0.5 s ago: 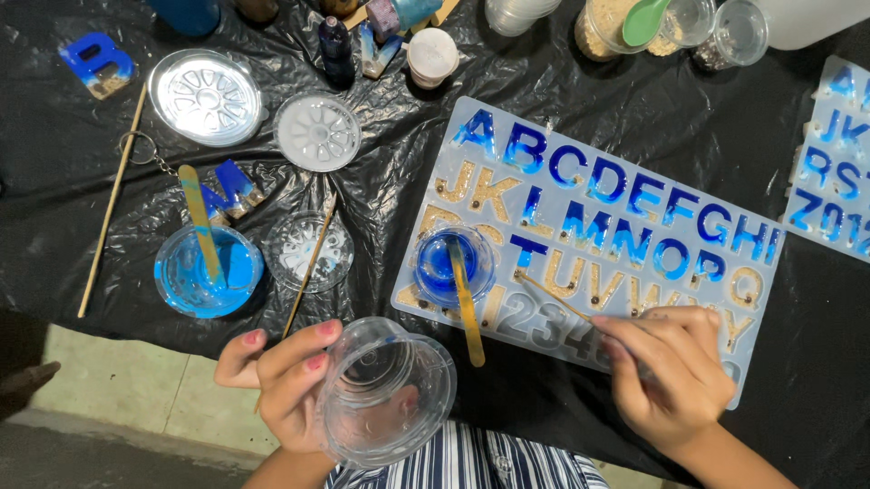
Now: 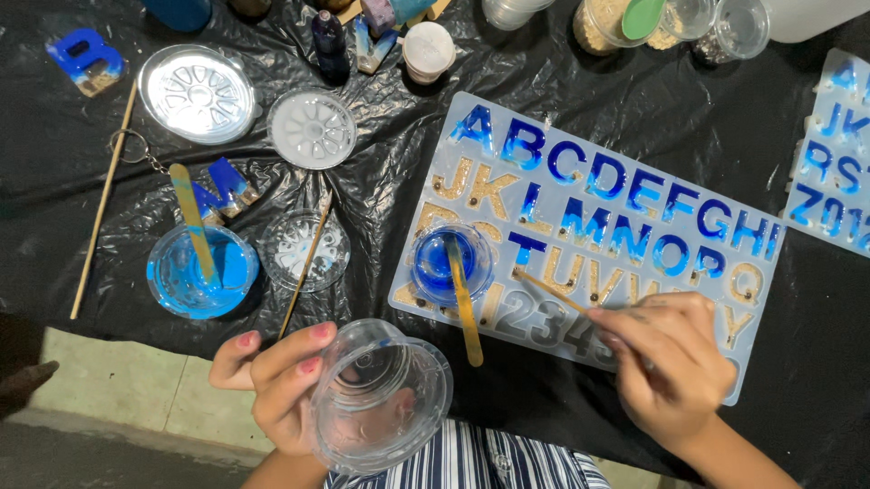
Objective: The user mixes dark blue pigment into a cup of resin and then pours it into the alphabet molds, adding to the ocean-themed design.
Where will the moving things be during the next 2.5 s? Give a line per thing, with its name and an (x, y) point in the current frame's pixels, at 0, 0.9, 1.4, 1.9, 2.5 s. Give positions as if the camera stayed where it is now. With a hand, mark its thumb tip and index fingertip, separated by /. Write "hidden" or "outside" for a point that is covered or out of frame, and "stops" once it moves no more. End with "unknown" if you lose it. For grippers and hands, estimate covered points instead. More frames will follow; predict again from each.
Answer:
left hand: (397, 394)/(317, 362) (388, 389)/(321, 370) (343, 376)/(323, 365) (343, 380)/(324, 366) (338, 380)/(323, 365)
right hand: (610, 324)/(600, 319) (623, 309)/(611, 303) (603, 307)/(590, 298) (607, 312)/(597, 304) (608, 310)/(598, 307)

